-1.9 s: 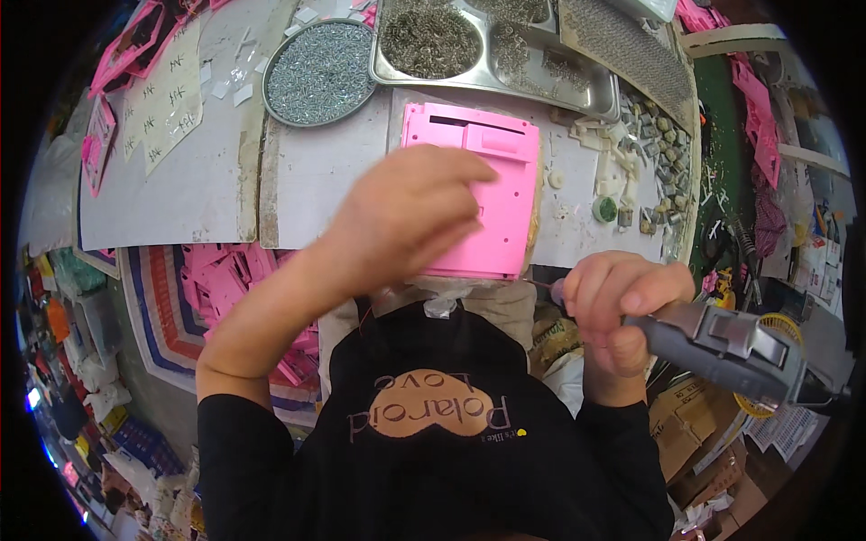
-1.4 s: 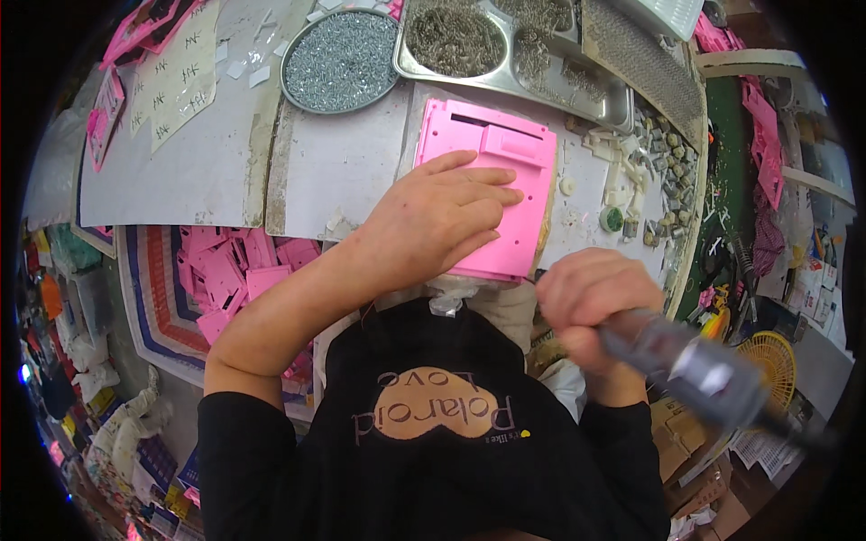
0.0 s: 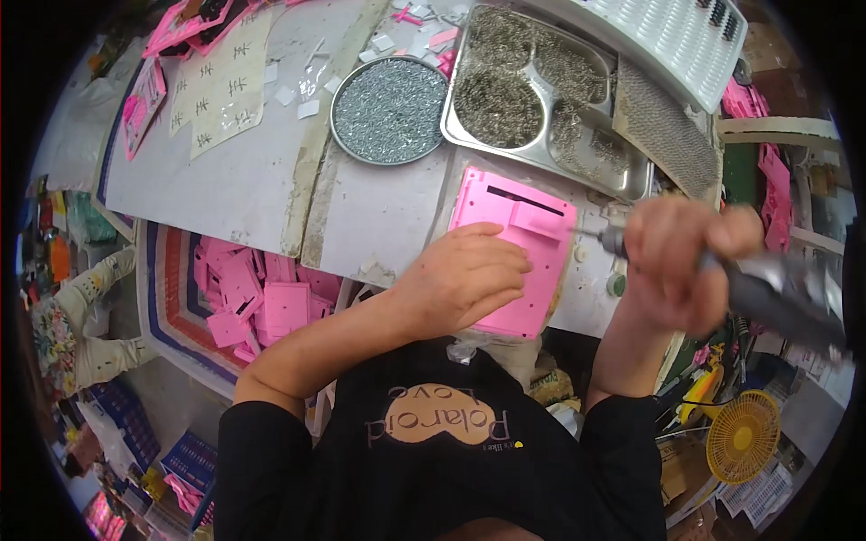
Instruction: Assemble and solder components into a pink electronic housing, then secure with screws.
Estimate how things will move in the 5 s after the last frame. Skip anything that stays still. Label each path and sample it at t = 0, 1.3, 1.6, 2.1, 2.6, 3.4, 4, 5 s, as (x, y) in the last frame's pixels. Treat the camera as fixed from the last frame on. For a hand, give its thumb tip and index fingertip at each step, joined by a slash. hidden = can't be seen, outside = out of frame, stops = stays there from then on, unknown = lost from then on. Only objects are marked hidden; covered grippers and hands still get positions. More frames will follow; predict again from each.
gray electric screwdriver: (751, 284) (671, 166) (661, 145) (712, 152) (763, 241) (632, 147) (615, 185) (619, 371)
left hand: (508, 295)/(516, 285) (364, 110)/(346, 95) (357, 92)/(354, 80) outside (458, 344)/(458, 337) (470, 304)/(469, 296) (474, 301)/(472, 293) (439, 250)/(439, 234)
right hand: (696, 280)/(712, 233) (594, 236)/(605, 199) (592, 203)/(607, 178) (671, 180)/(677, 162) (664, 190)/(685, 169) (512, 115)/(529, 106) (473, 184)/(508, 162) (541, 409)/(554, 317)

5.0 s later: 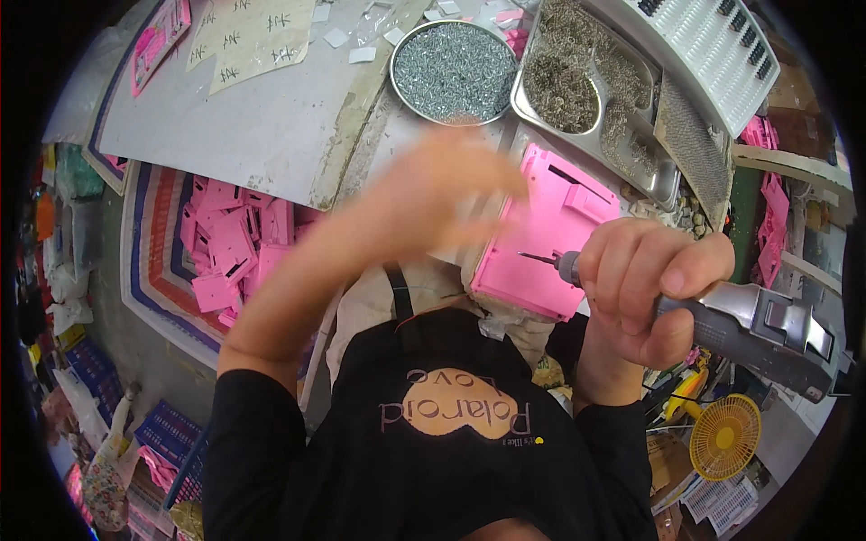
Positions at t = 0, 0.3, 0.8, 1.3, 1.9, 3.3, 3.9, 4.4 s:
gray electric screwdriver: (731, 327) (717, 337) (681, 336) (720, 344) (673, 377) (679, 358) (772, 351) (755, 275)
closed pink plastic housing: (545, 233) (545, 233) (545, 233) (545, 233) (545, 233) (550, 235) (126, 159) hidden
left hand: (501, 218)/(506, 201) (461, 91)/(453, 81) (468, 89)/(459, 80) (488, 272)/(492, 265) (485, 282)/(527, 253) (552, 263)/(582, 242) (102, 202)/(107, 193) (194, 245)/(190, 263)
right hand: (669, 363)/(675, 284) (626, 357)/(639, 293) (507, 296)/(540, 278) (643, 395)/(655, 309) (517, 365)/(546, 337) (646, 321)/(657, 310) (779, 357)/(788, 323) (757, 275)/(760, 240)

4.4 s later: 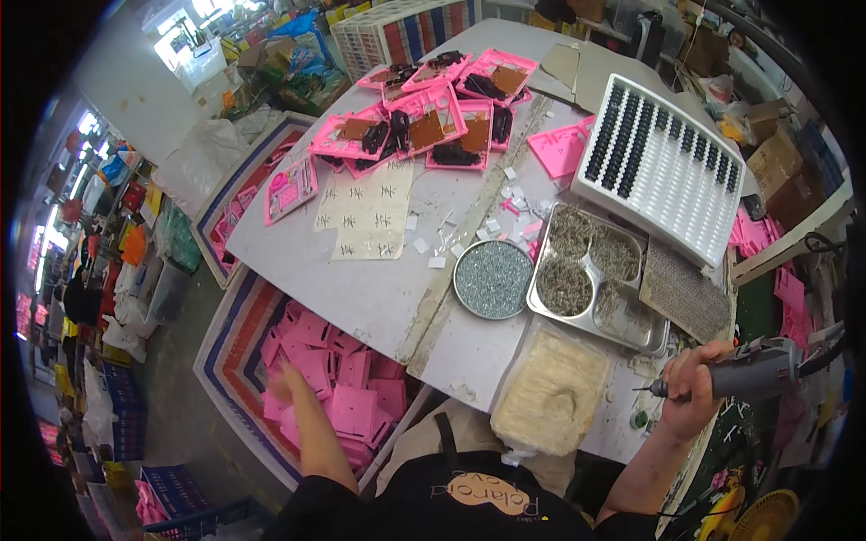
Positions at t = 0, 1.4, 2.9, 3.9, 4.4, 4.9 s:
gray electric screwdriver: (737, 375) hidden hidden (731, 279) stops
open pink housing with circuit board: (428, 122) (560, 401) (554, 388) stops
small round black component: hidden hidden hidden hidden (681, 380) (557, 425)
left hand: (280, 361)/(272, 373) (491, 442)/(505, 435) (462, 461)/(471, 449) (487, 442)/(492, 436) (490, 437)/(494, 429) (489, 436)/(497, 426)
right hand: (700, 372)/(707, 344) (590, 400)/(604, 378) (499, 438)/(510, 425) (684, 147)/(685, 141) (703, 387)/(708, 378) (558, 436)/(564, 427)

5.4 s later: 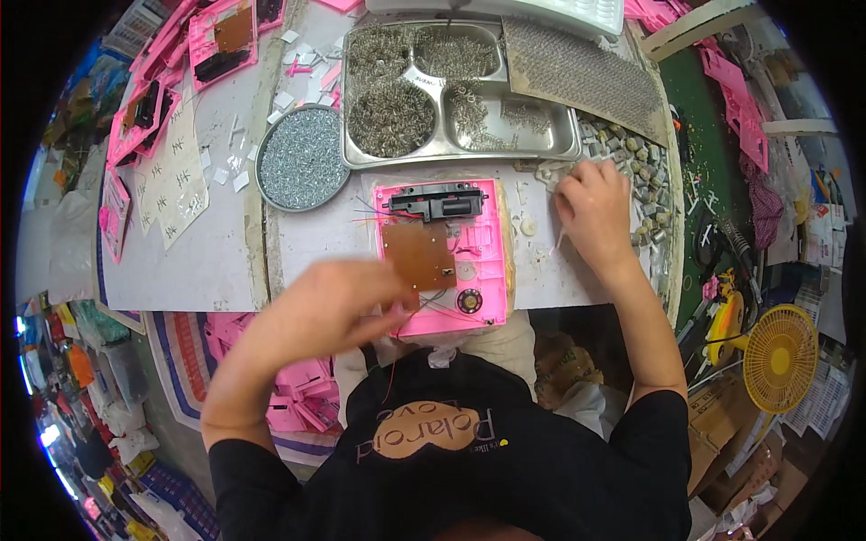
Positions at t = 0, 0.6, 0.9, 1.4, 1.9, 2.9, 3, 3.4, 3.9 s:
white plastic lever: hidden hidden (577, 169) (540, 163) (528, 176) hidden hidden hidden (553, 165)
left hand: (403, 311)/(404, 295) (512, 125)/(502, 118) (532, 127)/(526, 110) (503, 145)/(500, 125) (499, 118)/(494, 142) (501, 115)/(492, 127) (503, 120)/(494, 131) (509, 112)/(500, 128) (519, 102)/(500, 109)
right hand: (564, 199)/(565, 190) (586, 194)/(581, 179) (576, 124)/(549, 153) (518, 119)/(520, 152) (519, 131)/(524, 135) (518, 140)/(513, 124) (513, 153)/(505, 138) (523, 137)/(517, 128) (528, 96)/(524, 146)

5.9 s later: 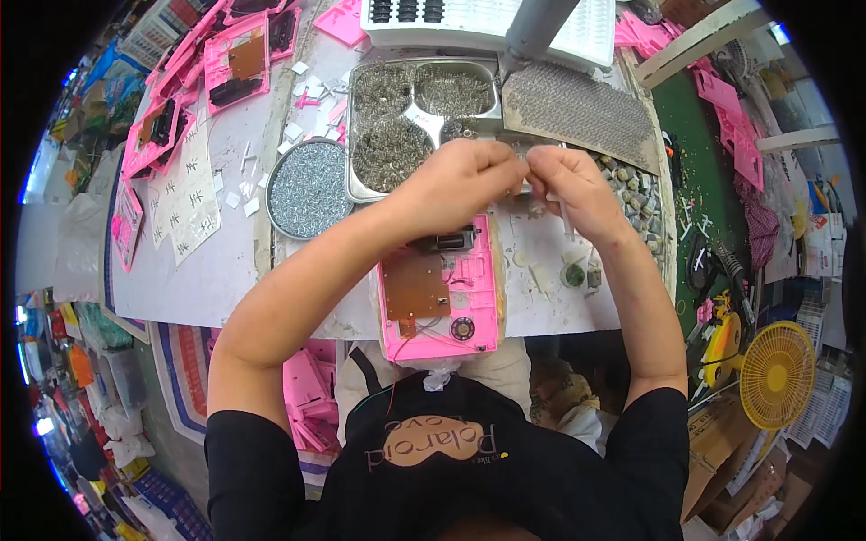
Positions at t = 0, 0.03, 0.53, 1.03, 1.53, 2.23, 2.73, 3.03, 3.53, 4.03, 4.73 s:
white plastic lever: (560, 210) (560, 213) (549, 265) (530, 335) (491, 352) (560, 334) (562, 327) (492, 298) (466, 301) stops
left hand: (524, 168)/(506, 193) (521, 167)/(503, 198) (496, 170)/(500, 187) (488, 337)/(509, 359) (476, 358)/(476, 370) (477, 291)/(468, 285) (474, 307)/(466, 301) (440, 284)/(435, 278) (442, 291)/(440, 284) (442, 325)/(451, 309) (442, 319)/(454, 304)
right hand: (525, 159)/(525, 183) (524, 159)/(525, 183) (518, 163)/(535, 159) (613, 304)/(545, 315) (505, 373)/(509, 347) (560, 354)/(565, 323) (569, 352)/(567, 315) (516, 310)/(510, 290) (498, 312)/(490, 293) (476, 316)/(471, 302) (619, 239)/(622, 226)

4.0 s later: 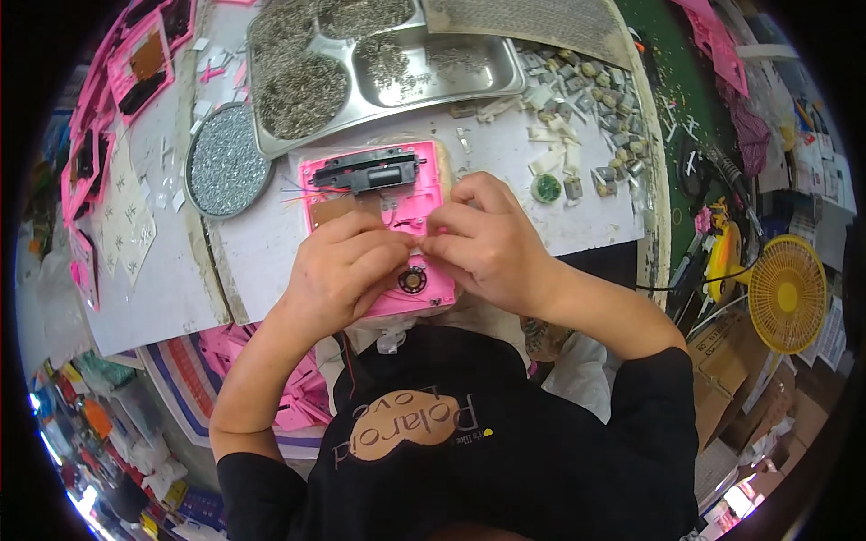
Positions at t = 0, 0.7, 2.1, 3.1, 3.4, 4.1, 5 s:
small silver button piece: hidden hidden (577, 187) (481, 251) (449, 253) (453, 287) (493, 191)
left hand: (400, 272)/(405, 253) (397, 266)/(404, 247) (449, 8)/(435, 2) (438, 284)/(434, 256) (436, 284)/(424, 246) (425, 291)/(417, 282) (439, 281)/(427, 219)
right hand: (439, 254)/(429, 239) (598, 144)/(599, 129) (578, 205)/(568, 168) (485, 271)/(465, 221) (460, 274)/(436, 232) (456, 302)/(448, 265) (494, 212)/(499, 178)

